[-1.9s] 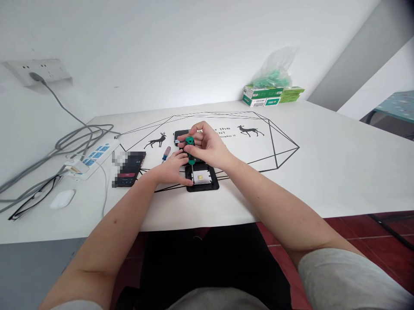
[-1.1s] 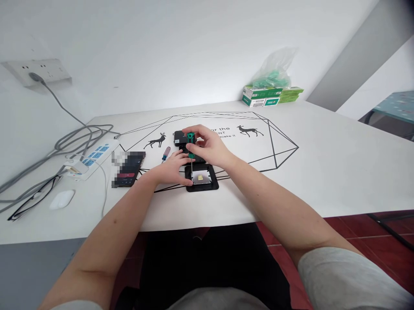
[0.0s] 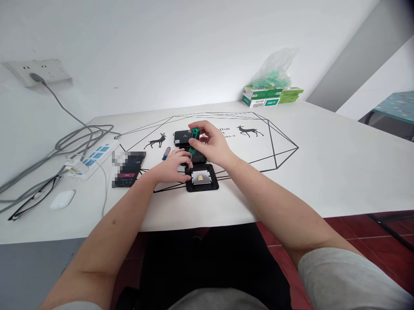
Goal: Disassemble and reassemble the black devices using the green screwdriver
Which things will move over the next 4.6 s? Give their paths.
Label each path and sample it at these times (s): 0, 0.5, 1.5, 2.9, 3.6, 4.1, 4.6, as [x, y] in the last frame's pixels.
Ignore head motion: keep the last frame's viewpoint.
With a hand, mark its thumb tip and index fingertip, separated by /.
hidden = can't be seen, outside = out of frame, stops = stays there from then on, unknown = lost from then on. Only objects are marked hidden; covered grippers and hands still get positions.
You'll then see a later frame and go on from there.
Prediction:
green and black screwdriver: [193, 144] [191, 148] [197, 139] [199, 150] stops
left hand: [189, 179]/[191, 171] [189, 179]/[190, 173] [175, 149]/[178, 148] [191, 189]/[183, 176] stops
right hand: [191, 141]/[187, 129] [188, 145]/[183, 134] [197, 133]/[196, 121] [192, 144]/[188, 137] [198, 142]/[194, 140] [200, 136]/[194, 140] [200, 135]/[196, 140]

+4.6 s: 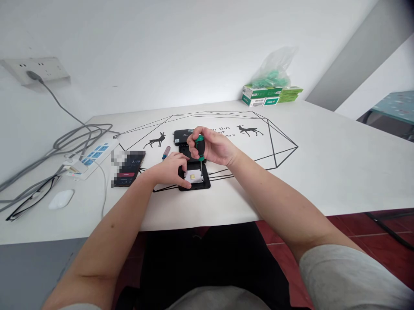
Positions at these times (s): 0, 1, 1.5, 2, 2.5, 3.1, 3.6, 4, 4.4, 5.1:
green and black screwdriver: [201, 151] [201, 151] [200, 150] [200, 150] [199, 150] [200, 150] [200, 151] [199, 150] [201, 146] [201, 138]
left hand: [191, 189]/[183, 175] [191, 189]/[183, 175] [191, 189]/[183, 175] [190, 188]/[183, 175] [190, 188]/[183, 175] [191, 188]/[183, 175] [191, 188]/[183, 175] [190, 189]/[184, 174] [190, 189]/[184, 175] [186, 162]/[185, 166]
right hand: [200, 134]/[196, 139] [201, 127]/[196, 136] [199, 128]/[193, 134] [198, 131]/[192, 132] [198, 130]/[192, 134] [198, 132]/[192, 132] [193, 141]/[193, 135] [195, 133]/[193, 134] [194, 135]/[196, 125] [199, 121]/[204, 118]

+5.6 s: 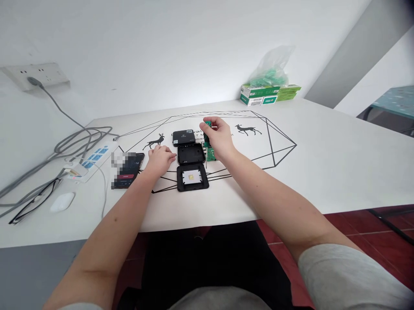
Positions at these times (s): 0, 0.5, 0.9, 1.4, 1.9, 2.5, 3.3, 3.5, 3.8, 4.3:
green and black screwdriver: [207, 136] [226, 140] [230, 152] [230, 150] [232, 146] stops
silver metal plate with yellow pad: [192, 177] [192, 177] [192, 177] [192, 177] [192, 177] [192, 171] [215, 174] stops
green circuit board: [212, 154] [212, 154] [212, 154] [212, 154] [212, 154] [212, 154] [212, 154] [211, 153] [212, 153] [197, 141]
left hand: [173, 157]/[176, 158] [168, 153]/[173, 153] [167, 155]/[176, 148] [173, 157]/[178, 147] [182, 155]/[181, 144] [180, 162]/[186, 161] [176, 159]/[182, 162] [172, 160]/[178, 161] [171, 160]/[176, 161] [180, 163]/[179, 160]
right hand: [198, 123]/[202, 121] [214, 133]/[218, 129] [223, 142]/[227, 140] [218, 133]/[222, 138] [192, 163]/[196, 161] [195, 177]/[190, 169] [215, 161]/[211, 159] [214, 160]/[214, 163] [216, 157]/[216, 160] [203, 145]/[203, 147]

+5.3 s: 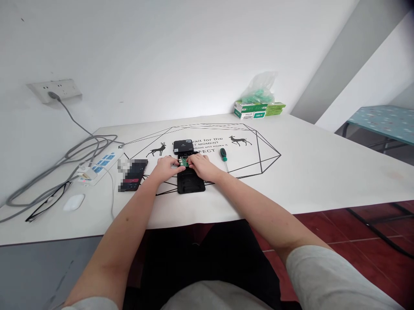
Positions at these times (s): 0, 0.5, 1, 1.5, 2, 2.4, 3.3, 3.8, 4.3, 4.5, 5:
silver metal plate with yellow pad: [211, 178] [211, 178] [211, 178] [211, 178] [211, 178] [211, 178] [209, 178] [210, 179] [212, 176] [211, 176] [193, 176]
left hand: [183, 167]/[180, 168] [183, 168]/[180, 168] [181, 167]/[179, 169] [181, 167]/[181, 166] [180, 167]/[182, 166] [180, 167]/[182, 167] [182, 173]/[183, 160] [179, 185]/[180, 159] [181, 184]/[181, 159] [180, 182]/[179, 159] [171, 165]/[174, 164]
right hand: [191, 165]/[189, 167] [190, 168]/[189, 167] [195, 166]/[201, 164] [198, 166]/[200, 163] [198, 165]/[199, 163] [198, 166]/[199, 164] [210, 185]/[213, 173] [213, 188]/[213, 176] [213, 186]/[212, 172] [215, 185]/[209, 172] [194, 184]/[192, 177]

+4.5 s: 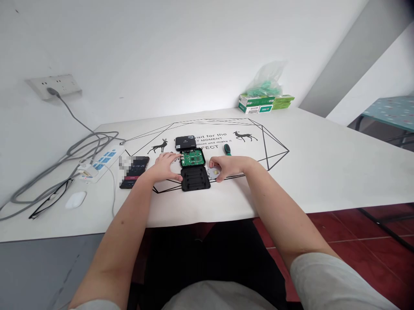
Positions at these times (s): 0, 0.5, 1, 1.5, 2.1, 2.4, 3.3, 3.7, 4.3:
green and black screwdriver: [228, 152] [228, 152] [228, 152] [228, 152] [228, 152] [228, 152] [215, 146] [205, 142] [199, 145]
silver metal plate with yellow pad: [214, 173] [196, 173] [194, 177] stops
left hand: [182, 179]/[181, 156] [173, 162]/[176, 161] [173, 161]/[176, 162] [176, 160]/[175, 163] [174, 158]/[175, 160] [174, 154]/[176, 158] [178, 159]/[181, 159] [183, 166]/[187, 162] [186, 167]/[189, 165]
right hand: [219, 182]/[212, 169] [197, 181]/[194, 174] [194, 186]/[191, 178] [193, 186]/[191, 178] [197, 185]/[193, 180] [194, 176]/[193, 171] [214, 139]/[220, 133] [205, 136]/[213, 129] [199, 142]/[204, 130]

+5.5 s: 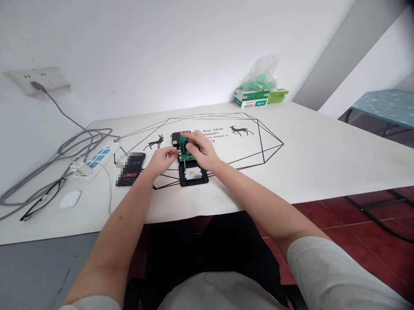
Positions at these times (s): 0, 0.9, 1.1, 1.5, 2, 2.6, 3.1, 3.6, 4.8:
right hand: [186, 144]/[179, 136] [184, 140]/[178, 136] [189, 137]/[180, 134] [184, 140]/[189, 136] [185, 142]/[182, 137] [184, 140]/[191, 137] [186, 140]/[180, 136] [183, 141]/[188, 137] [180, 146]/[179, 136]

